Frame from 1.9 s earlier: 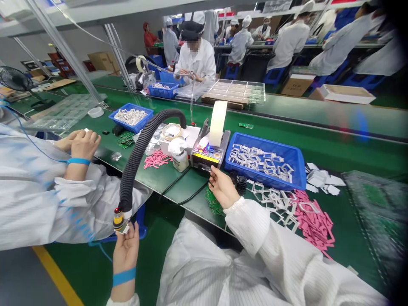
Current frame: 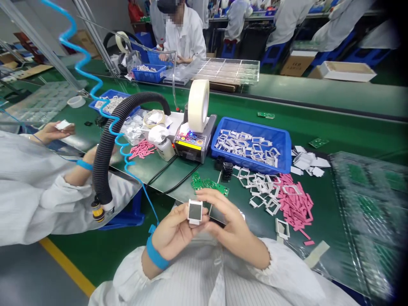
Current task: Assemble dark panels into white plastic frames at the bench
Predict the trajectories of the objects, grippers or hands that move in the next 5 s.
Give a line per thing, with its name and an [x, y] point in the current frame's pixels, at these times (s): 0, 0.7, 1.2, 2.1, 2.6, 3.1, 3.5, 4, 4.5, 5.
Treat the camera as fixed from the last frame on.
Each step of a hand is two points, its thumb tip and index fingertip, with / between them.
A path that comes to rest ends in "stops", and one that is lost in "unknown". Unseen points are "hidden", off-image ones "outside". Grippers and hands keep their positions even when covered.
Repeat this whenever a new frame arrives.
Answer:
white plastic frame with dark panel: [195, 212] [197, 217] [181, 205] [191, 221] hidden hidden hidden hidden hidden hidden
green circuit board: hidden hidden [201, 180] [198, 223] [234, 224] [301, 148] [303, 127] outside stops
white plastic frame: hidden hidden hidden hidden hidden hidden hidden [259, 156] [204, 207] [173, 214]
left hand: [192, 207]/[199, 205] [190, 215]/[199, 202] [174, 199]/[183, 191] [191, 205]/[207, 217] [211, 215]/[222, 212] [236, 180]/[236, 171] [202, 192]/[202, 189] [216, 195]/[216, 194] [206, 205]/[209, 195] [171, 205]/[181, 204]
right hand: [203, 225]/[195, 199] [202, 234]/[189, 236] [195, 183]/[205, 181] [214, 219]/[199, 189] [224, 211]/[212, 200] [258, 170]/[260, 168] [296, 124]/[299, 120] [258, 153]/[265, 154] [208, 215]/[204, 219] [216, 166]/[215, 160]

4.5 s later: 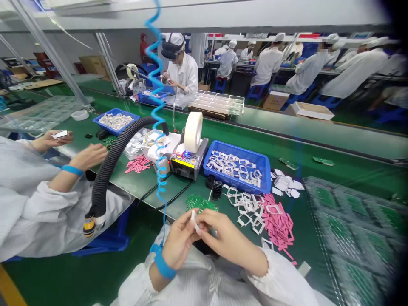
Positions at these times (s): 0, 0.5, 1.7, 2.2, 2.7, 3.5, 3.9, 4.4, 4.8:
white plastic frame: [194, 221] [164, 229] [88, 243] hidden hidden [230, 264] [221, 246] [214, 239] [206, 240]
dark glass panel: hidden hidden hidden hidden [222, 243] [238, 228] [232, 234] [219, 223] [228, 230]
left hand: [196, 219]/[199, 210] [164, 220]/[173, 219] [88, 239]/[94, 236] unknown
right hand: [198, 229]/[195, 232] [208, 184]/[206, 178] unknown

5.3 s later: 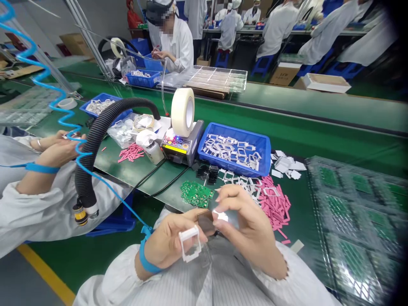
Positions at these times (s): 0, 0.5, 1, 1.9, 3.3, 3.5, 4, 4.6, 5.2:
white plastic frame: [190, 244] [198, 245] [188, 223] [196, 228] [140, 221] [176, 225] [195, 227] [197, 218] [195, 221]
dark glass panel: [206, 222] [206, 221] [200, 206] [209, 217] [205, 230] [209, 229] [196, 226] [196, 216] [195, 220]
left hand: [183, 241]/[206, 244] [192, 253]/[211, 239] [183, 219]/[200, 220] [195, 226]/[208, 222] [134, 220]/[137, 211] [167, 222]/[180, 211] [186, 224]/[202, 210] [191, 211]/[201, 205] [189, 215]/[197, 210]
right hand: [215, 219]/[214, 212] [214, 208]/[214, 215] [216, 214]/[217, 225] [207, 212]/[204, 207] [194, 236]/[190, 220] [199, 236]/[194, 217] [206, 228]/[197, 213] [271, 202]/[263, 196] [276, 175]/[279, 172]

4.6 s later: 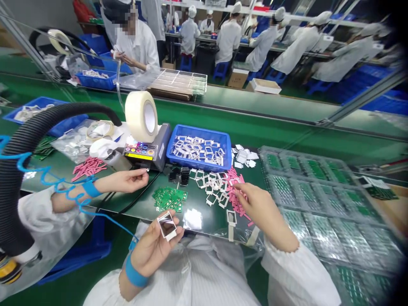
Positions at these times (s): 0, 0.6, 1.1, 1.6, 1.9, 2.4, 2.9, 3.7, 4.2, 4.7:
white plastic frame: [167, 226] [167, 229] [173, 233] [167, 247] [168, 237] [151, 237] [169, 244] [181, 252] [184, 243] [171, 230]
dark glass panel: [166, 224] [167, 228] [172, 232] [166, 245] [167, 234] [151, 235] [169, 242] hidden hidden hidden
white backing plate: hidden [239, 164] [211, 206] [177, 224] [188, 216] [171, 217] [200, 223] [181, 252] [184, 242] [171, 229]
pink rubber strip: hidden hidden hidden hidden hidden hidden hidden hidden [249, 187] [225, 175]
left hand: [161, 220]/[170, 211] [161, 225]/[169, 217] [164, 228]/[181, 219] [157, 244]/[176, 231] [160, 234]/[175, 221] [143, 229]/[162, 221] [160, 235]/[183, 233] [176, 235]/[193, 241] [178, 233]/[196, 230] [162, 228]/[180, 214]
right hand: [233, 192]/[228, 187] [237, 166]/[239, 163] [215, 200]/[204, 202] [176, 214]/[170, 211] [174, 209]/[169, 212] [185, 215]/[184, 216] [205, 229]/[184, 217] [193, 288]/[175, 259] [246, 180]/[250, 187] [223, 180]/[223, 181]

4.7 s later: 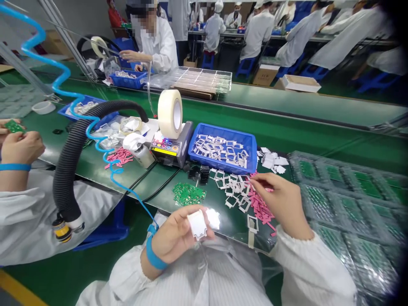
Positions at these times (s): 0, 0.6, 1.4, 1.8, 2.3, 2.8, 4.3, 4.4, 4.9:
white plastic frame: [198, 224] [200, 219] [180, 219] [187, 231] [143, 213] [88, 227] [159, 212] [159, 211] [144, 215]
dark glass panel: hidden hidden hidden hidden hidden hidden [159, 212] [160, 211] [144, 214]
white backing plate: [197, 224] [200, 220] [180, 220] [186, 233] hidden hidden hidden hidden hidden
pink rubber strip: [251, 178] [211, 210] [179, 206] [193, 224] hidden hidden hidden hidden hidden
left hand: [190, 222]/[205, 211] [192, 214]/[207, 204] [177, 212]/[193, 210] [177, 219]/[194, 212] [134, 218]/[137, 206] [82, 230]/[78, 221] [155, 214]/[160, 201] [156, 211]/[160, 200] [144, 214]/[145, 208]
right hand: [249, 184]/[249, 185] [223, 209]/[216, 214] [191, 219]/[180, 210] [193, 236]/[185, 218] [159, 189]/[163, 189] [173, 160]/[172, 161] [166, 203]/[168, 211] [166, 200]/[168, 205] [176, 214]/[175, 204]

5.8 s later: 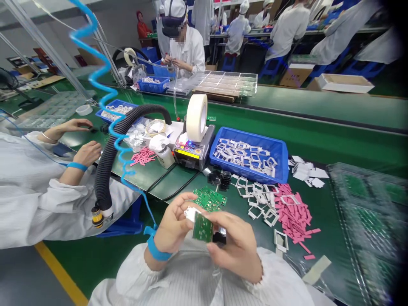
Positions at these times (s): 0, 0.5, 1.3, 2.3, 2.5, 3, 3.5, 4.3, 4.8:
green circuit board: [203, 227] hidden hidden [299, 138] [305, 140] [340, 153] stops
white plastic frame: hidden hidden hidden hidden hidden [250, 180] [194, 214] [111, 224] hidden
dark glass panel: hidden hidden hidden hidden hidden hidden [207, 172] [127, 206] [116, 246]
left hand: [197, 221]/[197, 198] [196, 224]/[211, 244] [204, 219]/[217, 223] [186, 207]/[188, 202] [194, 205]/[195, 201] [210, 212]/[213, 208] [194, 210]/[194, 200] [106, 225]/[106, 212] unknown
right hand: [201, 239]/[198, 219] [226, 228]/[200, 217] [223, 211]/[205, 204] [290, 137]/[294, 133] [281, 142]/[278, 143] [245, 184]/[249, 190] [207, 178]/[211, 173] [127, 207]/[126, 206] [119, 238]/[114, 238]

